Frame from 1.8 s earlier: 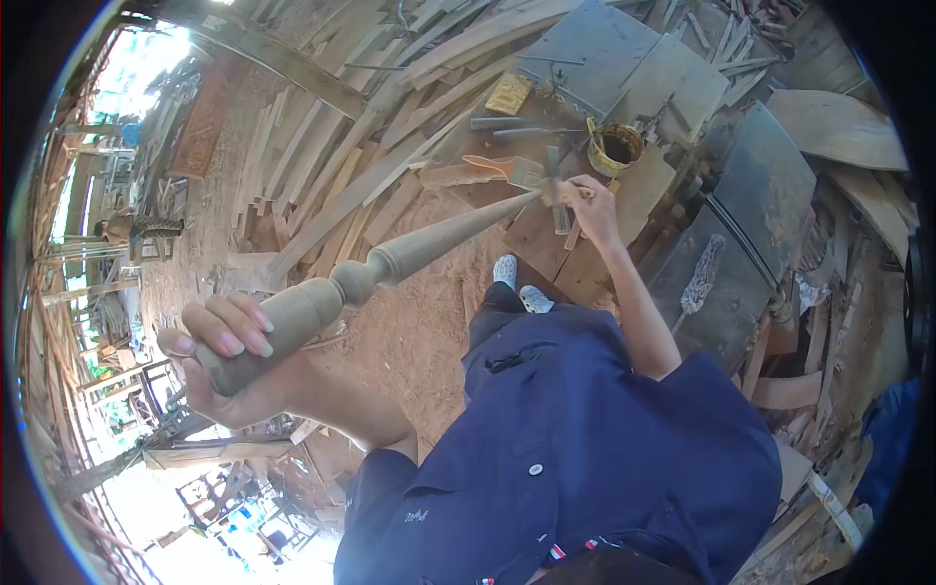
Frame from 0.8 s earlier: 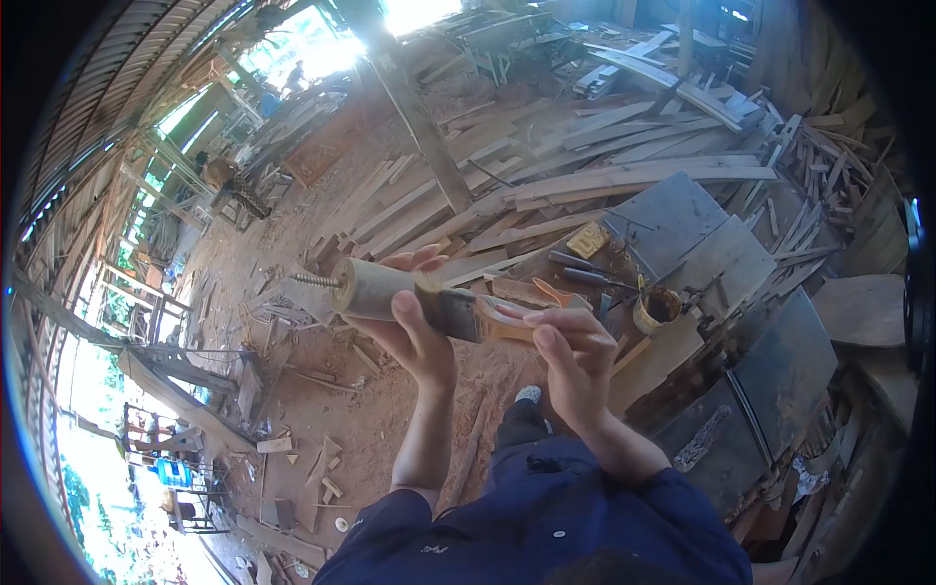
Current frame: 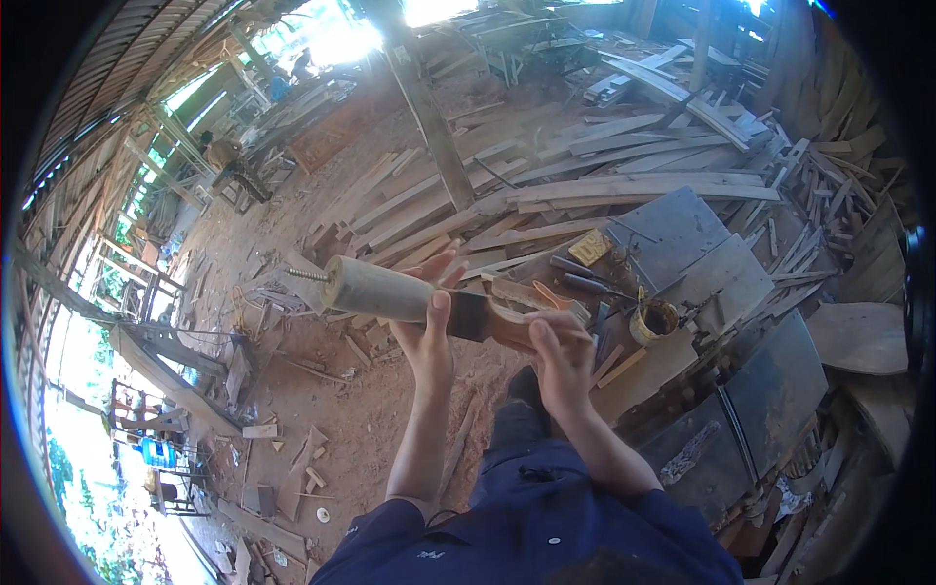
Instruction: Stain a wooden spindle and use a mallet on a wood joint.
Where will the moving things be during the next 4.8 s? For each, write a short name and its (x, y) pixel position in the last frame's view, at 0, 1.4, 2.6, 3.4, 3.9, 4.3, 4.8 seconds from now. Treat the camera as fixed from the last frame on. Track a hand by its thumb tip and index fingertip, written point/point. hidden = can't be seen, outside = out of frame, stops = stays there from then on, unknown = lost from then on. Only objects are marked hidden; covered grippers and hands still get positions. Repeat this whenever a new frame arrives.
turned wooden spindle: (417, 301) (439, 317) (448, 341) (451, 342) (439, 355) (451, 355) (463, 342)
brown-handled brush with dark ferrule: (494, 322) (537, 334) (595, 356) (600, 372) (570, 374) (576, 371) hidden
left hand: (438, 285)/(422, 269) (296, 320)/(337, 281) (293, 314)/(317, 303) (260, 321)/(309, 287) (254, 335)/(285, 291) (272, 324)/(307, 288) (282, 325)/(307, 315)
right hand: (535, 327)/(529, 318) (571, 312)/(566, 311) (598, 340)/(599, 343) (606, 361)/(608, 361) (597, 358)/(591, 360) (610, 363)/(601, 366) (681, 409)/(698, 411)

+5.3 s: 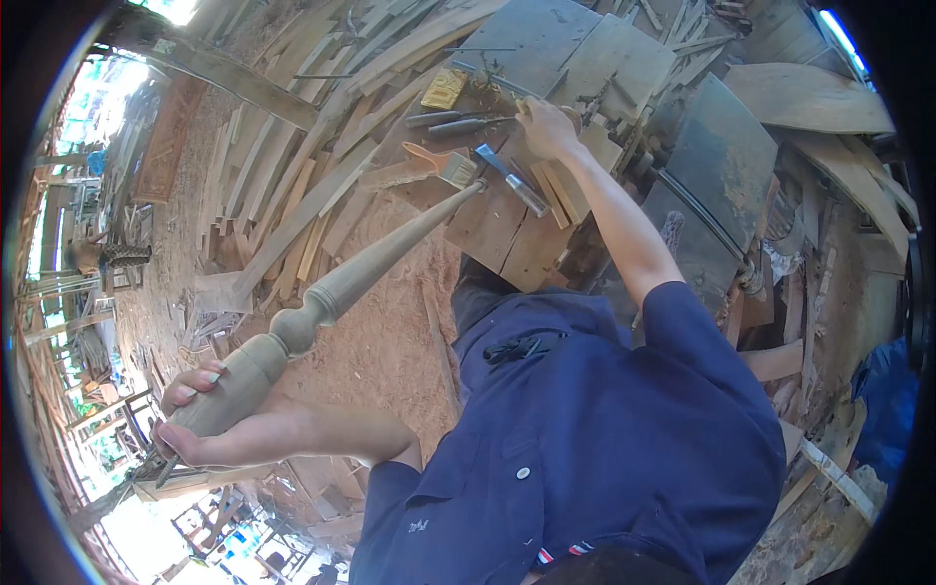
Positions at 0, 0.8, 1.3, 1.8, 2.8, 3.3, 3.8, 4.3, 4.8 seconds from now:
turned wooden spindle: (336, 290) (329, 315) (341, 363) (332, 373) (297, 428) (285, 432) (277, 410) (274, 395) (298, 369)
yellow-handled paintbrush: (524, 111) (570, 101) (571, 100) (500, 144) (451, 227) (485, 194) (436, 253) (347, 324) (477, 186)
left hand: (161, 432)/(182, 397) (182, 443)/(200, 419) (213, 507)/(222, 468) (215, 500)/(217, 464) (214, 492)/(223, 462) (200, 484)/(217, 458) (225, 446)/(189, 445) (214, 422)/(210, 438) (255, 443)/(214, 439)
right hand: (513, 115)/(525, 104) (573, 86)/(575, 84) (568, 82)/(575, 79) (525, 99)/(532, 101) (468, 175)/(471, 172) (490, 165)/(493, 162) (448, 215)/(463, 219) (393, 248)/(404, 259) (492, 162)/(495, 169)

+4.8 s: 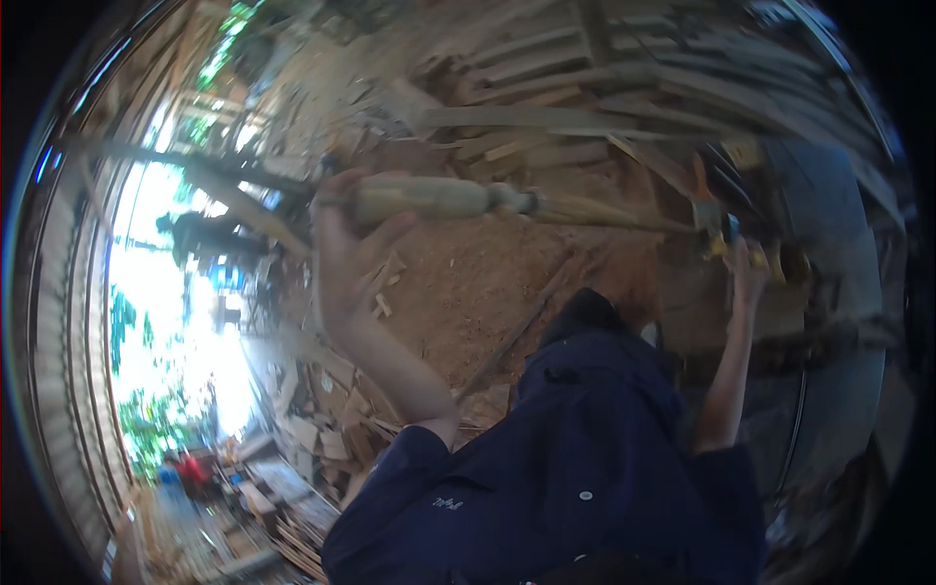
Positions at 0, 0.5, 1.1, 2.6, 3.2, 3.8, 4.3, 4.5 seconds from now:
turned wooden spindle: (534, 206) (546, 205) (541, 226) (559, 212) (554, 216) (570, 234) (582, 218) (544, 214)
yellow-handled paintbrush: (727, 241) (581, 276) (661, 257) (734, 242) (626, 263) (718, 260) (648, 268) (642, 248)
left hand: (419, 214)/(373, 171) (367, 186)/(366, 191) (353, 207)/(352, 211) (364, 203)/(360, 173) (364, 191)/(344, 176) (398, 248)/(347, 188) (403, 224)/(345, 164) (416, 221)/(355, 160)
right hand: (742, 237)/(736, 244) (582, 288)/(588, 283) (701, 251)/(688, 254) (740, 226)/(742, 230) (646, 269)/(645, 266) (720, 246)/(721, 247) (649, 277)/(655, 271) (695, 247)/(688, 251)

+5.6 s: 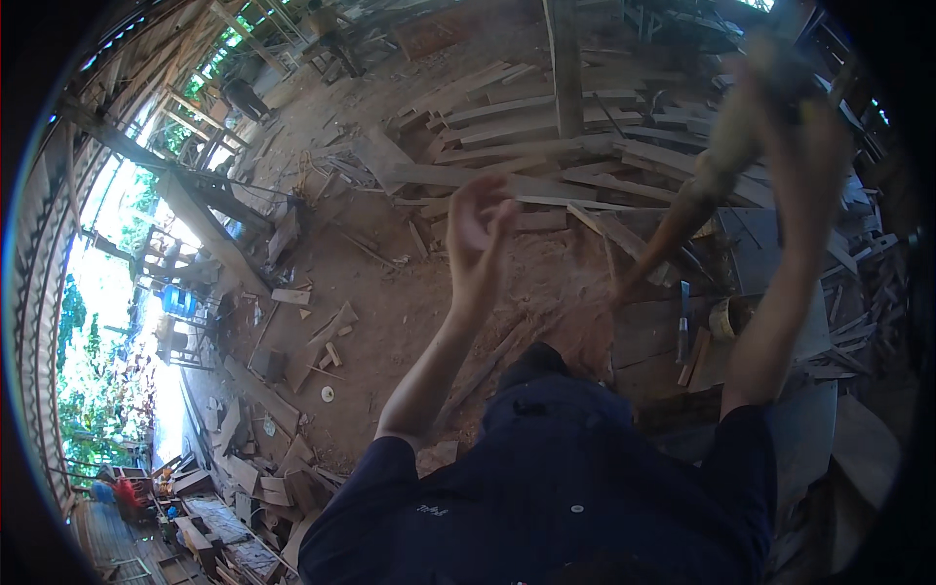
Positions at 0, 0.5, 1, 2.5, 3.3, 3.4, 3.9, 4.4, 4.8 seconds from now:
turned wooden spindle: (684, 216) (596, 216) (530, 265) (606, 204) (582, 216) (601, 233) (599, 254) (561, 255) (548, 266)
yellow-handled paintbrush: (782, 110) (712, 268) (641, 334) (691, 106) (667, 229) (676, 268) (683, 311) (681, 324) (682, 330)
left hand: (514, 206)/(494, 174) (372, 255)/(392, 247) (333, 231)/(347, 217) (458, 62)/(468, 46) (449, 85)/(439, 68) (449, 92)/(436, 75) (416, 105)/(415, 85) (368, 144)/(404, 124) (302, 162)/(371, 167)
right hand: (741, 92)/(750, 57) (783, 217)/(770, 218) (692, 284)/(677, 292) (849, 128)/(837, 128) (770, 185)/(758, 192) (758, 237)/(745, 241) (743, 294)/(723, 296) (719, 313)/(706, 319) (717, 318)/(706, 323)

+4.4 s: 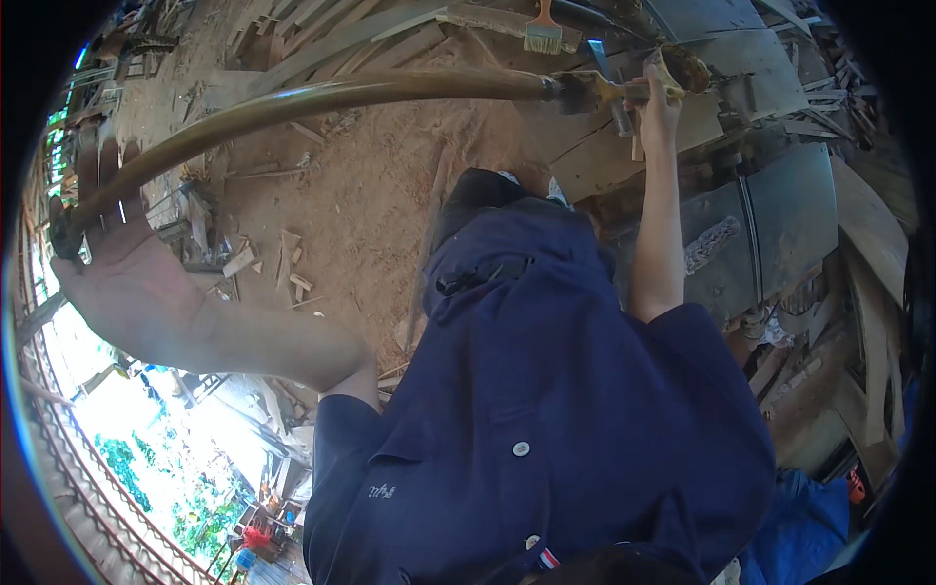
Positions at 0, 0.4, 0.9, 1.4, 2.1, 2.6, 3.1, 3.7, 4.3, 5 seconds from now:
turned wooden spindle: (344, 95) (359, 109) (374, 123) (380, 121) (379, 129) (387, 119) (389, 125) (389, 115) (392, 125) (390, 137)
left hand: (51, 257)/(70, 183) (64, 280)/(89, 230) (74, 365)/(93, 249) (85, 330)/(113, 265) (120, 348)/(113, 265) (115, 267)/(125, 227) (113, 231)/(126, 225) (144, 228)/(130, 223) (134, 225)/(150, 245) (166, 242)/(185, 259)
right hand: (654, 67)/(639, 77) (654, 74)/(641, 82) (648, 77)/(639, 84) (646, 76)/(636, 87) (642, 77)/(626, 89) (649, 77)/(633, 87) (650, 74)/(635, 84) (648, 68)/(633, 77) (641, 70)/(627, 81) (629, 66)/(632, 79)

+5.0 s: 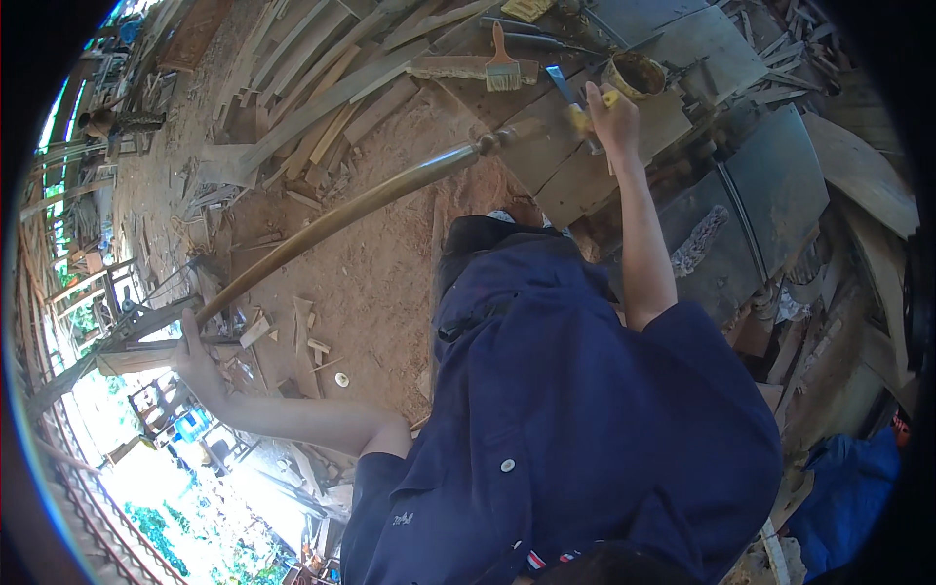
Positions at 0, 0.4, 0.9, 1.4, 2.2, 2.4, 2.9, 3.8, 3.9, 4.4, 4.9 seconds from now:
turned wooden spindle: (380, 196) (385, 195) (380, 194) (376, 192) (399, 214) (404, 216) (412, 216) (456, 370) (477, 405) (555, 332) (772, 107)
yellow-handled paintbrush: (585, 114) (562, 118) (518, 127) (516, 118) (587, 115) (568, 129) (613, 99) (650, 92) (650, 92) (650, 92) hidden
left hand: (186, 312)/(205, 328) (191, 303)/(208, 312) (184, 300)/(201, 310) (182, 291)/(199, 305) (222, 309)/(240, 325) (227, 310)/(243, 326) (233, 348)/(244, 345) (310, 545)/(255, 520) (346, 549)/(283, 529) (614, 581)/outside (675, 584)/outside
right hand: (588, 85)/(594, 97) (588, 88)/(577, 105) (524, 97)/(527, 118) (540, 80)/(531, 97) (603, 90)/(599, 108) (587, 92)/(583, 110) (641, 72)/(632, 91) (660, 101)/(673, 96) (641, 121)/(648, 108) (579, 207)/(581, 158) (668, 170)/(679, 152)

